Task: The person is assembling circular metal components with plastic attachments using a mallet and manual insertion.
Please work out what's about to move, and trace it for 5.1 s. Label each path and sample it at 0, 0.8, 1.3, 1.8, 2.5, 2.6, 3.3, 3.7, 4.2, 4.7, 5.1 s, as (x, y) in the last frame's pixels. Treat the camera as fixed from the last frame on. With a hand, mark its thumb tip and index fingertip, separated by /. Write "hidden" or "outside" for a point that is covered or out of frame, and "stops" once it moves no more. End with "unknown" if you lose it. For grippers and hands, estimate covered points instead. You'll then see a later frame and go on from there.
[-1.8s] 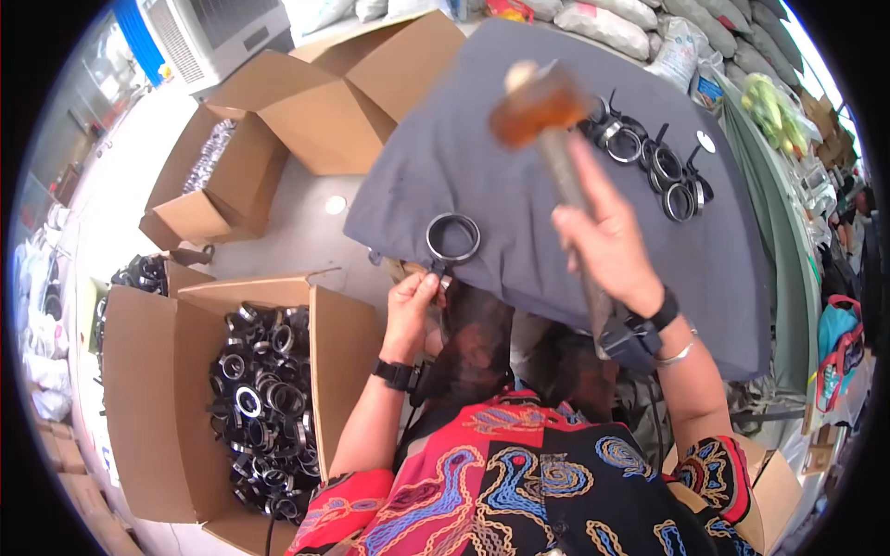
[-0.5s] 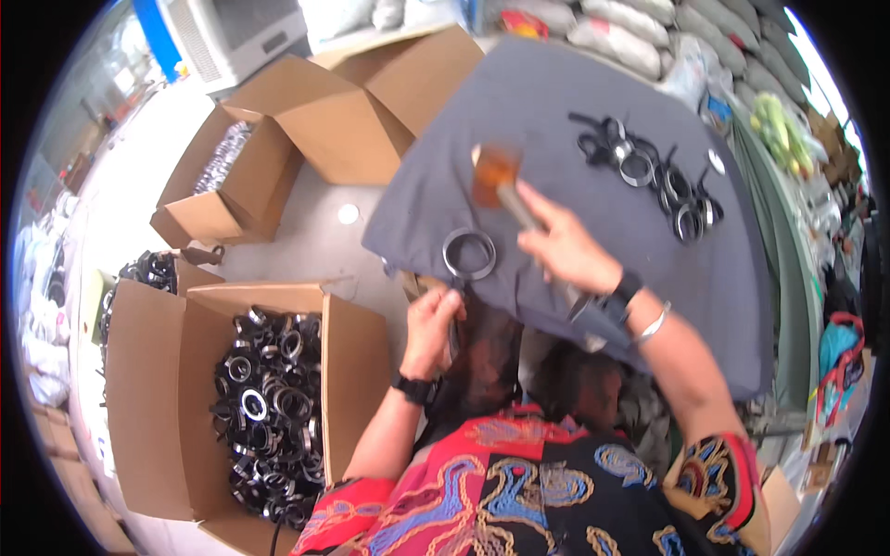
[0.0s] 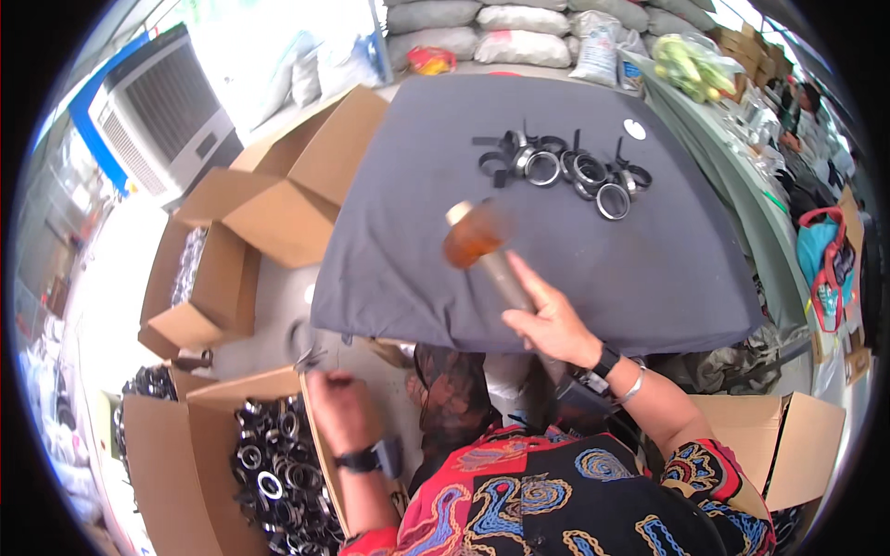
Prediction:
amber-headed mallet with wooden handle: (501, 275) (638, 266) (612, 255) (344, 103) (413, 197) (413, 292) (349, 323) (348, 275) (619, 251) (624, 263) (629, 266)
metal ring with black plastic lever: (495, 165) (495, 163) (317, 311) (363, 302) (352, 305) (356, 301) (354, 303) (346, 308) hidden hidden hidden
left hand: (315, 371)/(328, 376) (491, 183)/(489, 181) (318, 337)/(334, 358) (343, 340)/(365, 349) (344, 343)/(363, 357) (346, 337)/(364, 351) (346, 339)/(365, 345) (345, 343)/(364, 350) (237, 432)/(245, 411) (475, 147)/(480, 129) (458, 153)/(457, 151)
right hand: (510, 318)/(511, 258) (626, 283)/(646, 252) (603, 274)/(615, 235) (330, 150)/(355, 12) (411, 270)/(402, 212) (420, 315)/(411, 263) (378, 344)/(336, 307) (360, 296)/(342, 250) (600, 278)/(604, 253) (608, 293)/(615, 265) (613, 290)/(618, 266)

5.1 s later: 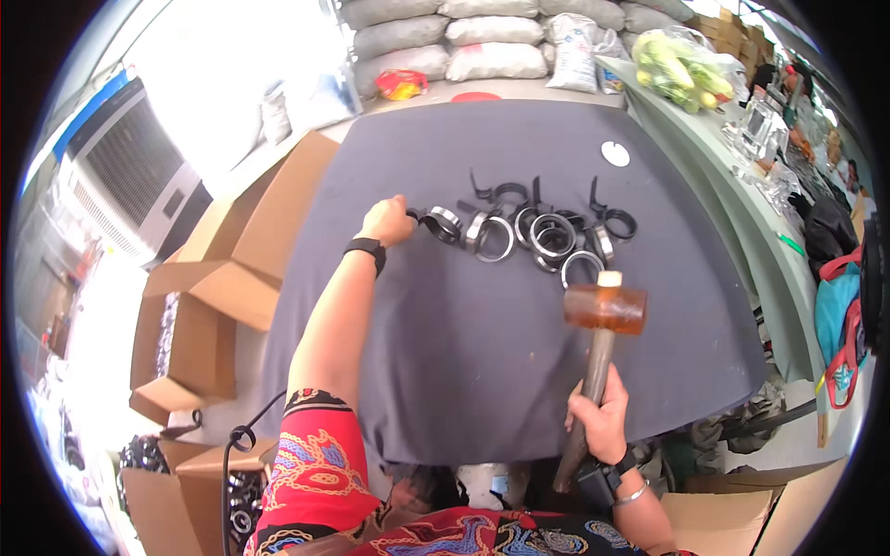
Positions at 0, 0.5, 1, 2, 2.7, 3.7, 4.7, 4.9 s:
amber-headed mallet with wooden handle: (597, 364) (544, 365) (293, 423) (263, 455) (282, 332) (582, 365) (580, 362) (447, 385)
metal ring with black plastic lever: (442, 224) (278, 408) (295, 421) (286, 434) (290, 425) hidden hidden hidden
metal ring with black plastic lever: (476, 231) (476, 231) (476, 231) (476, 231) (476, 231) (476, 231) (271, 426) (291, 430)
left hand: (399, 220)/(399, 216) (264, 414)/(280, 424) (314, 447)/(328, 452) (315, 448)/(328, 454) (315, 449)/(328, 455) (406, 249)/(415, 232) (273, 419)/(279, 424) (316, 445)/(325, 449)
right hand: (574, 397)/(584, 364) (529, 397)/(531, 359) (310, 423)/(275, 369) (308, 469)/(243, 446) (301, 391)/(276, 317) (565, 399)/(595, 338) (560, 373)/(577, 316) (453, 421)/(436, 356)

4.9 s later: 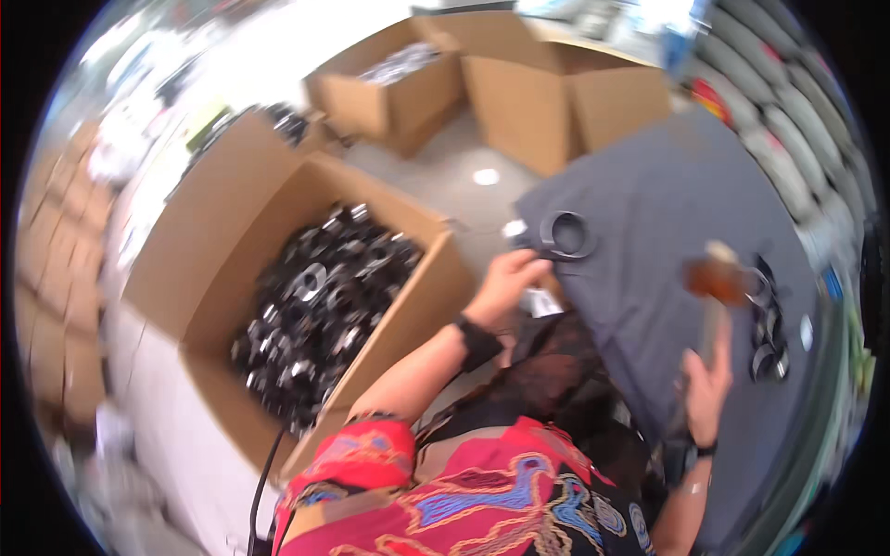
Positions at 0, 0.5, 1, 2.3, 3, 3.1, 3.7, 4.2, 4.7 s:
amber-headed mallet with wooden handle: (709, 334) (626, 250) (640, 294) (638, 255) (732, 416) (731, 417) (731, 419) (787, 252) (690, 228)
metal ring with black plastic lever: (768, 279) (768, 279) (768, 279) (768, 279) (768, 279) (768, 279) (741, 228) (566, 235) (562, 241)
left hand: (545, 264)/(543, 273) (547, 266)/(544, 278) (543, 257)/(537, 271) (539, 255)/(536, 267) (711, 227)/(721, 225) (751, 249)/(762, 252) (724, 229)/(706, 237) (538, 260)/(534, 278) (540, 271)/(534, 290)
right hand: (690, 357)/(718, 312) (616, 275)/(631, 235) (626, 321)/(654, 267) (633, 274)/(656, 232) (717, 423)/(747, 415) (714, 423)/(745, 414) (717, 426)/(745, 415) (768, 282)/(809, 229) (679, 259)/(703, 211)

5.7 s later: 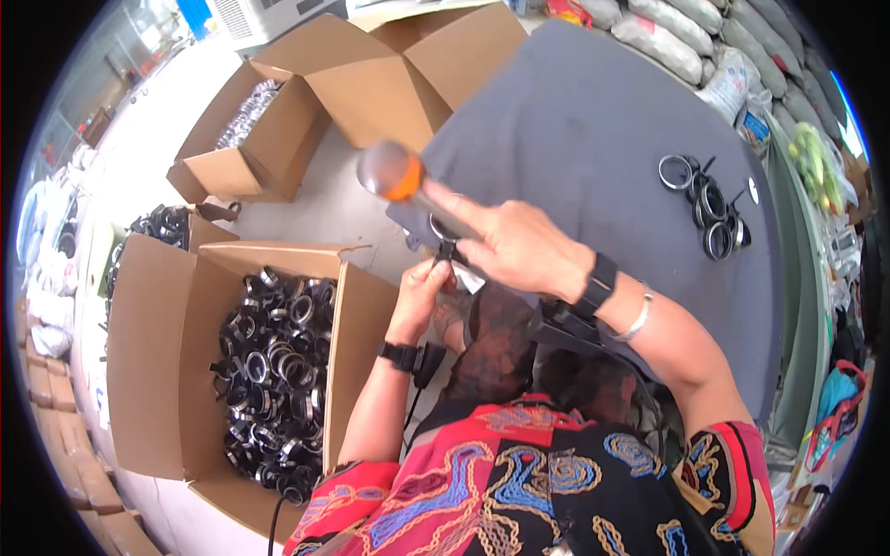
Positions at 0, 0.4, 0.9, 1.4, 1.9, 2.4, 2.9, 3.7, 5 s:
amber-headed mallet with wooden handle: (442, 211) (530, 155) (626, 244) (709, 310) (708, 310) (710, 308) (713, 310) (569, 182) (508, 245)
metal ring with black plastic lever: (449, 227) (455, 223) (281, 261) hidden hidden hidden hidden hidden hidden
metal ring with black plastic lever: (676, 172) (676, 172) (676, 172) (676, 172) (676, 172) (666, 226) (663, 175) (471, 223) (463, 223)
left hand: (449, 262)/(455, 282) (447, 268)/(451, 283) (308, 290)/(308, 285) (599, 139)/(611, 131) (667, 155)/(684, 167) (654, 183)/(658, 180) (625, 141)/(614, 152) (444, 261)/(450, 281) (447, 258)/(455, 280)
right hand: (474, 235)/(440, 175) (527, 176)/(521, 115) (624, 278)/(641, 225) (699, 325)/(724, 304) (694, 322)/(719, 302) (696, 319)/(722, 297) (703, 318)/(725, 298) (572, 220)/(573, 146) (508, 283)/(499, 210)

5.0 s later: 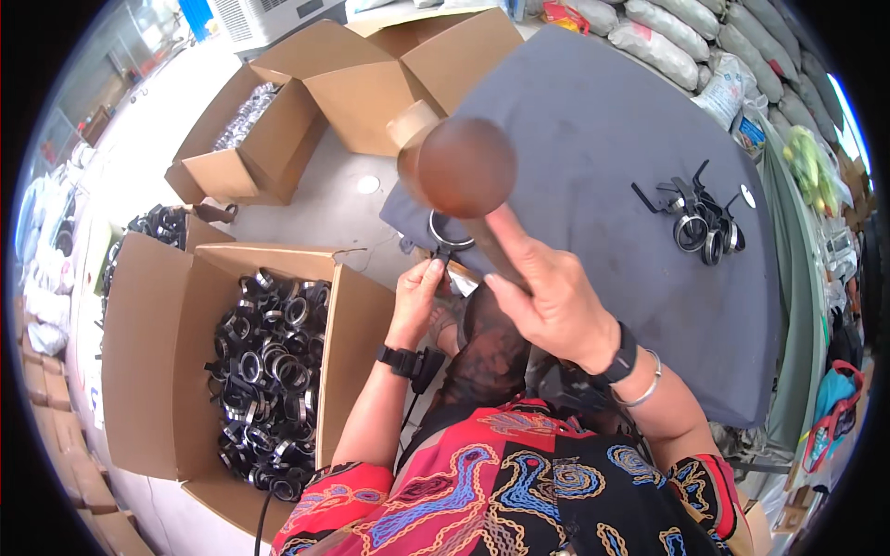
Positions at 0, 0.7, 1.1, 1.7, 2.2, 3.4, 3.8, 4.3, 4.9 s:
amber-headed mallet with wooden handle: (491, 245) (549, 127) (595, 220) (708, 298) (708, 319) (575, 220) (521, 210) (556, 240) (435, 197)
metal ring with black plastic lever: (452, 227) (457, 217) (469, 232) hidden hidden hidden hidden hidden hidden
metal ring with black plastic lever: (676, 203) (676, 203) (676, 203) (676, 203) (681, 203) (450, 220) (452, 222) (445, 221) (445, 227)
left hand: (437, 261)/(445, 283) (440, 259)/(448, 279) (457, 268)/(465, 286) (261, 282)/(276, 266) (656, 219)/(655, 195) (429, 259)/(432, 271) (436, 260)/(439, 274) stops
right hand: (492, 282)/(480, 211) (531, 173)/(540, 106) (571, 263)/(581, 198) (688, 310)/(708, 284) (693, 325)/(709, 305) (582, 251)/(586, 180) (516, 228)/(521, 173) (543, 281)/(566, 211) (461, 228)/(429, 169)

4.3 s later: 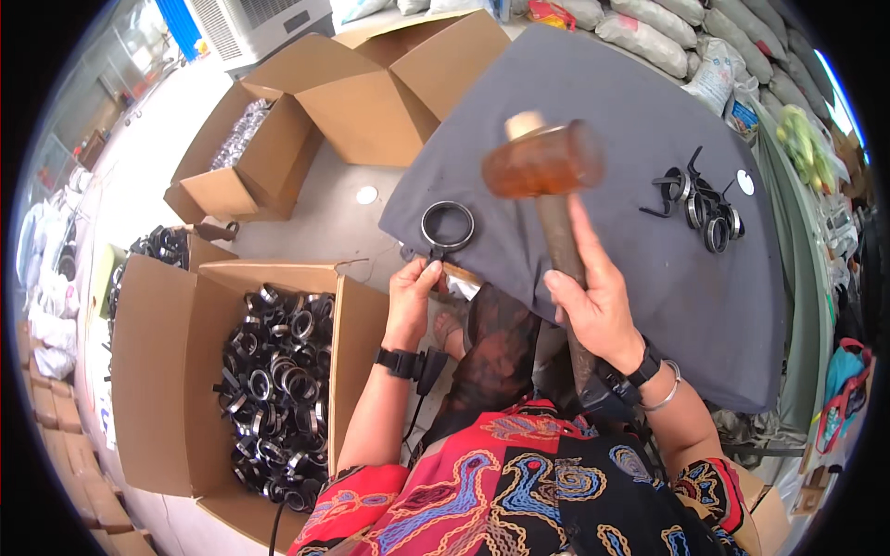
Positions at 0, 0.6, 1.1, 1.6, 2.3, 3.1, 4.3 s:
amber-headed mallet with wooden handle: (560, 239) (436, 202) (536, 126) (515, 286) (720, 308) (717, 303) (538, 236)
metal ring with black plastic lever: (674, 185) (674, 185) (674, 185) (674, 185) (674, 185) (583, 188) (465, 228)
left hand: (440, 262)/(443, 277) (446, 264)/(448, 280) (444, 264)/(449, 275) (432, 260)/(441, 271) (588, 193)/(581, 178) (545, 177)/(540, 195) (452, 270)/(457, 285)
right hand: (549, 281)/(569, 209) (463, 232)/(428, 174) (530, 174)/(534, 106) (529, 311)/(531, 247) (706, 315)/(730, 298) (704, 306)/(725, 287) (543, 247)/(556, 184)

